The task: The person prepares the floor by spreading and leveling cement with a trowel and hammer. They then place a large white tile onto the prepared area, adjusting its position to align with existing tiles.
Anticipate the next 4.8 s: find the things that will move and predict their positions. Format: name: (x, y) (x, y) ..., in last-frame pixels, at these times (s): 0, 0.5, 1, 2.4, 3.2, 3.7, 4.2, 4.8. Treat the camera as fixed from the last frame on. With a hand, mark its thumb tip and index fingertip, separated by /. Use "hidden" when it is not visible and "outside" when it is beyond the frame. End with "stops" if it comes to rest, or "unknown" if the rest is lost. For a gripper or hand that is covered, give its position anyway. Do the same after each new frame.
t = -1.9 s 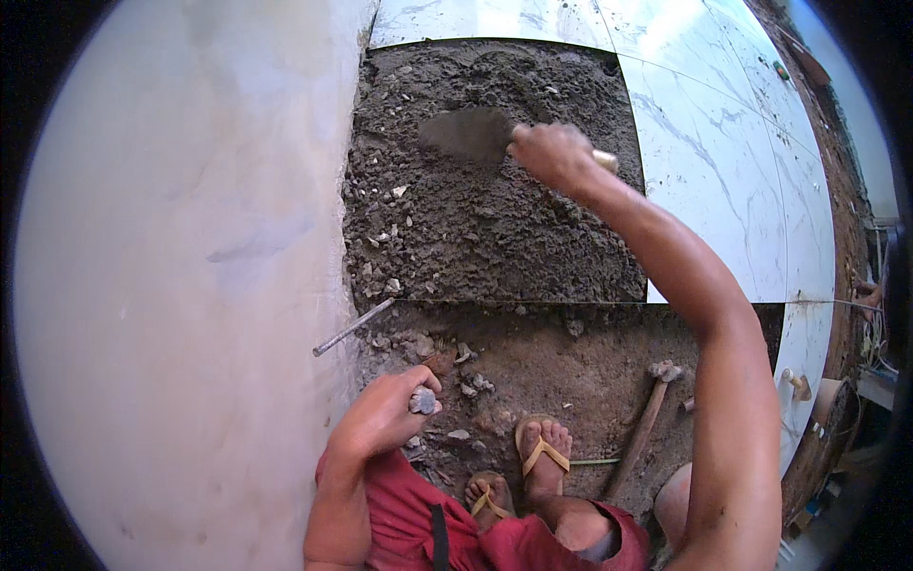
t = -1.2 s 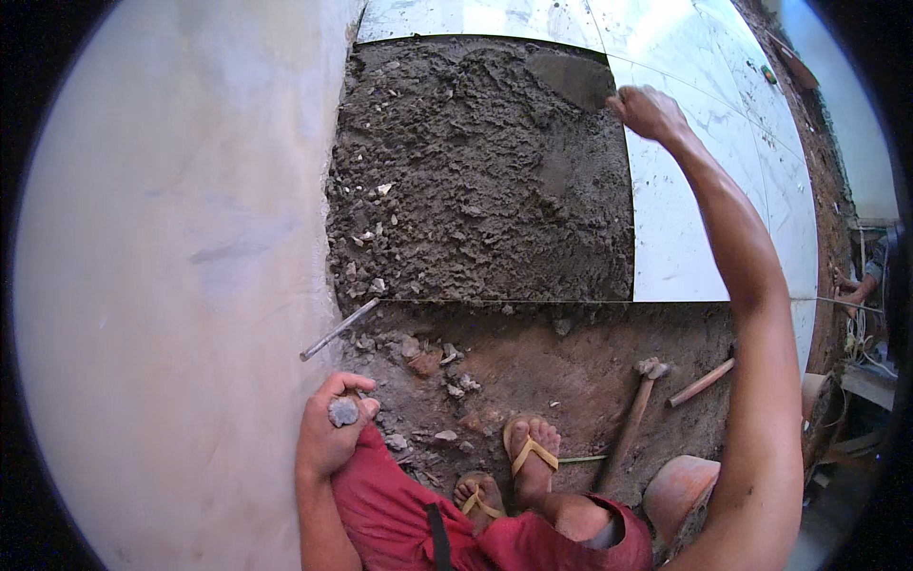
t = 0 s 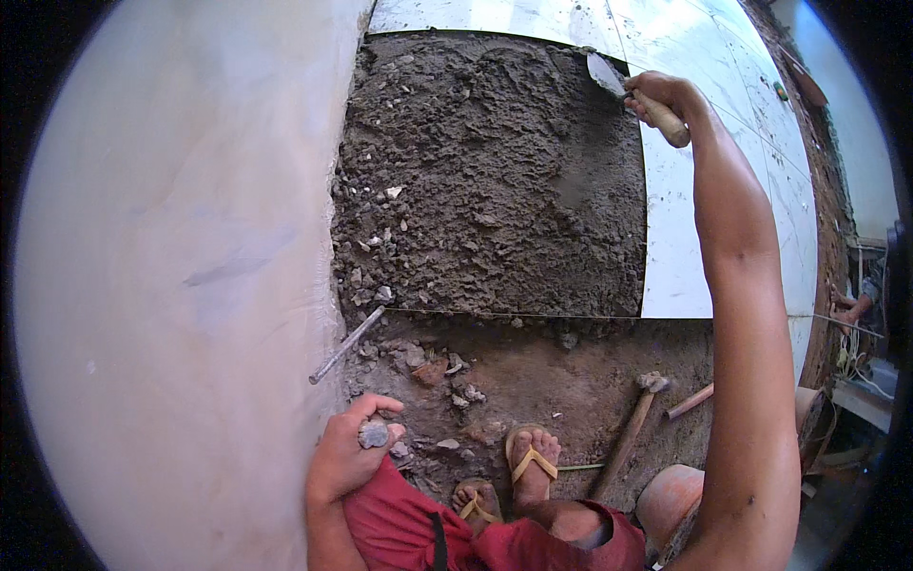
wooden-handled mason's trowel: (625, 91) (545, 74) (463, 79) (651, 127) (524, 86) (454, 78) (408, 54) (507, 50)
right hand: (635, 78)/(630, 87) (539, 58)/(542, 71) (459, 79)/(470, 94) (660, 133)/(661, 142) (522, 85)/(516, 94) (461, 74)/(458, 86) (421, 47)/(419, 54) (514, 40)/(515, 48)

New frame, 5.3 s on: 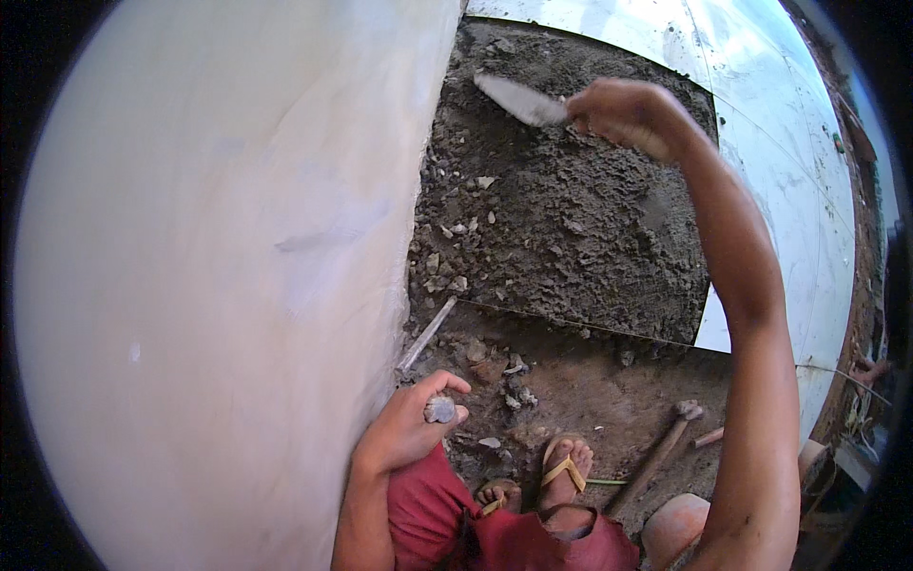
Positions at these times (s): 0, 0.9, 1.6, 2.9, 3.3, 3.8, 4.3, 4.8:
wooden-handled mason's trowel: (548, 111) (767, 405) outside (624, 226) (540, 191) (592, 245) (650, 235) (610, 306)
steel chisel: (441, 410) (434, 381) (368, 354) (405, 423) (416, 422) (417, 427) (401, 426) (385, 414)
left hand: (466, 417)/(462, 397) (458, 390)/(457, 368) (385, 322)/(380, 305) (436, 420)/(427, 377) (448, 424)/(442, 381) (445, 426)/(443, 384) (436, 422)/(433, 380) (425, 405)/(410, 364)
right hand: (567, 111)/(577, 128) (767, 448)/(779, 425) outside (653, 307)/(667, 288) (572, 220)/(588, 215) (627, 263)/(641, 257) (676, 252)/(684, 266) (634, 333)/(631, 351)

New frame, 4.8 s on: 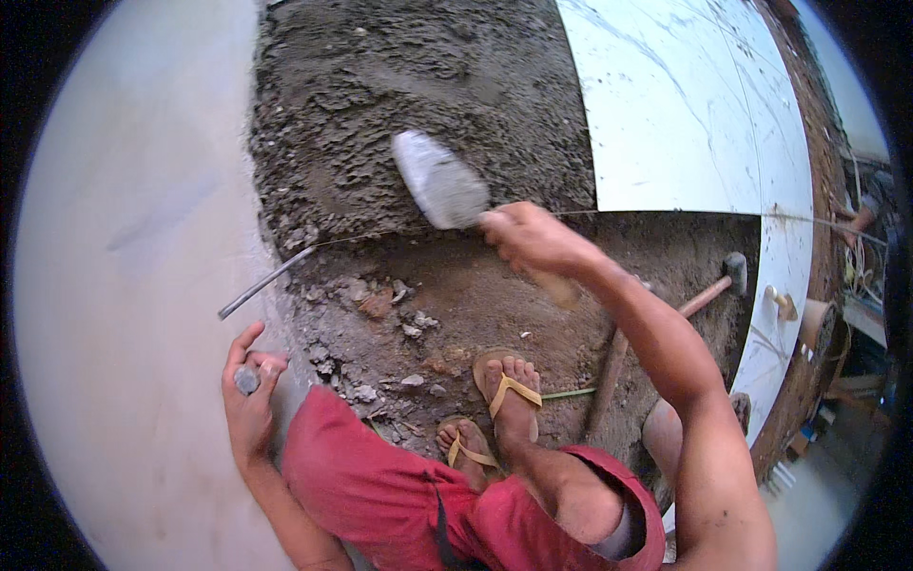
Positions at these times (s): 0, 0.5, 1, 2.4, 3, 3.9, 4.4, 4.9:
wooden-handled mason's trowel: (462, 201) (603, 348) (627, 412) (627, 412) (627, 412) hidden hidden hidden
steel chisel: (248, 378) (389, 440) (589, 478) hidden hidden hidden hidden hidden
large white marble-pattern tile: hidden outside outside outside outside (727, 515) (456, 88) (425, 74)
left hand: (275, 359)/(260, 327) (369, 405)/(371, 398) (602, 500)/(602, 487) outside outside (402, 519)/(409, 479) (345, 253)/(335, 226) (332, 224)/(326, 195)
right hand: (486, 217)/(500, 239) (594, 410)/(614, 388) (605, 475)/(593, 466) outside (528, 561)/(535, 554) (817, 313)/(796, 333) (674, 97)/(656, 116) (639, 76)/(624, 96)

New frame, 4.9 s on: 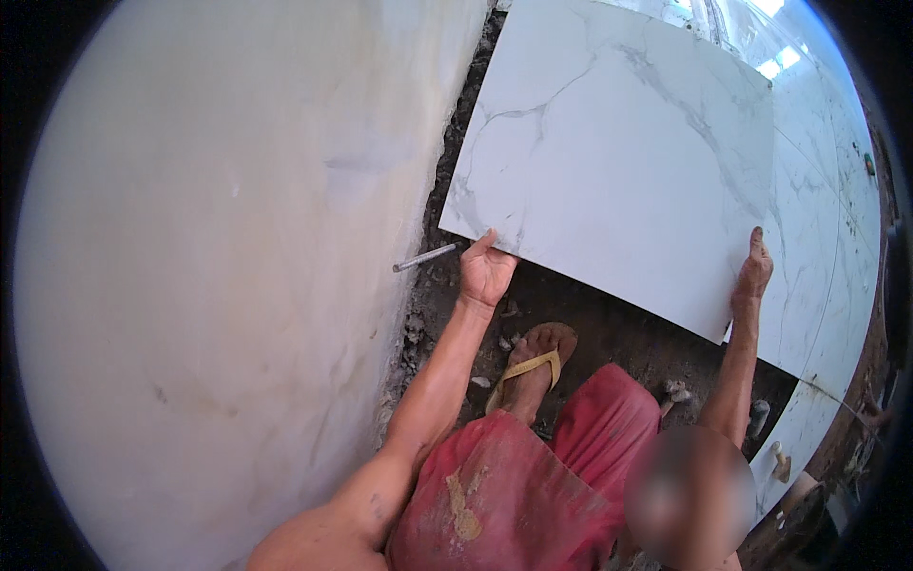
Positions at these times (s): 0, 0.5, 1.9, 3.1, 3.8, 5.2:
large white marble-pattern tile: (621, 160) (594, 149) (598, 167) (599, 151) (610, 149) (601, 147)
left hand: (497, 231)/(498, 204) (477, 240)/(479, 224) (499, 237)/(506, 232) (497, 251)/(509, 253) (484, 244)/(501, 245) (499, 246)/(516, 250)
right hand: (761, 228)/(744, 237) (726, 219)/(720, 230) (702, 228)/(710, 219) (737, 100)/(739, 93) (716, 87)/(718, 90) (682, 317)/(682, 315)

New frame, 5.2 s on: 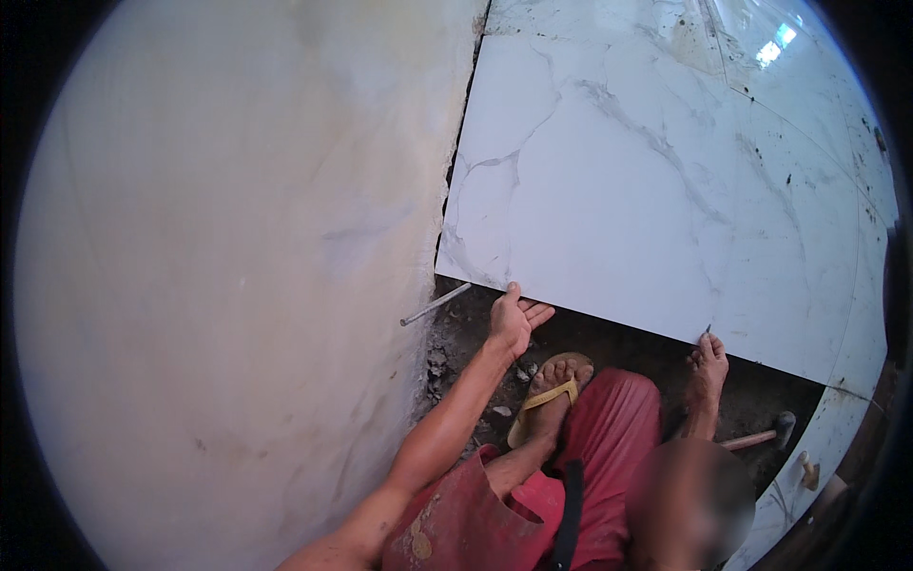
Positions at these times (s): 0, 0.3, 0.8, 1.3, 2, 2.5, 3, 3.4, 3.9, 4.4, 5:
large white marble-pattern tile: (596, 178) (595, 182) (602, 175) (590, 188) (618, 215) (644, 218) (632, 184) (631, 199) (649, 214) (620, 196) (619, 197)
left hand: (511, 282)/(530, 284) (512, 283)/(532, 283) (519, 286)/(537, 283) (511, 283)/(527, 288) (492, 278)/(511, 284) (480, 268)/(496, 274) (484, 272)/(502, 274) (482, 269)/(500, 271) (470, 266)/(487, 270) (493, 276)/(509, 280) (508, 279)/(520, 283)
right hand: (702, 335)/(703, 333) (704, 335)/(702, 333) (724, 312)/(719, 313) (706, 315)/(715, 315) (726, 356)/(723, 348) (715, 325)/(715, 316) (699, 286)/(707, 285) (704, 297)/(705, 295) (689, 329)/(691, 328) (692, 330)/(696, 328) (702, 341)/(706, 344)

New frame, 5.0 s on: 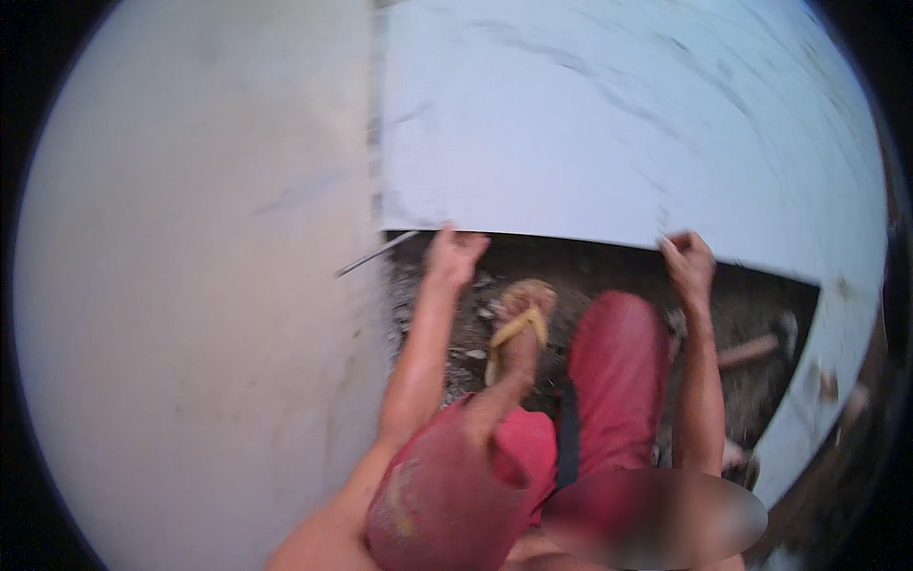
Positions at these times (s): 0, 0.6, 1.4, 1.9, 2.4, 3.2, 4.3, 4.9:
steel chisel: hidden hidden hidden (641, 447) (652, 439) (612, 398) (395, 148) (395, 153)
large white marble-pattern tile: (531, 111) (624, 160) stops
ball-peen hammer with wooden handle: (654, 366) (654, 366) (654, 366) (654, 366) (654, 366) (654, 366) (553, 250) (464, 237)
left hand: (452, 223)/(466, 224) (601, 283)/(595, 287) (726, 309)/(716, 307) (673, 335)/(679, 335) (633, 341)/(642, 340) (637, 380)/(633, 376) (410, 151)/(414, 138) (402, 167)/(407, 150)
right hand: (670, 239)/(677, 242) (685, 389)/(690, 387) (614, 423)/(621, 421) (589, 441)/(596, 439) (641, 447)/(655, 446) (585, 417)/(599, 394) (536, 283)/(535, 266) (468, 211)/(446, 228)

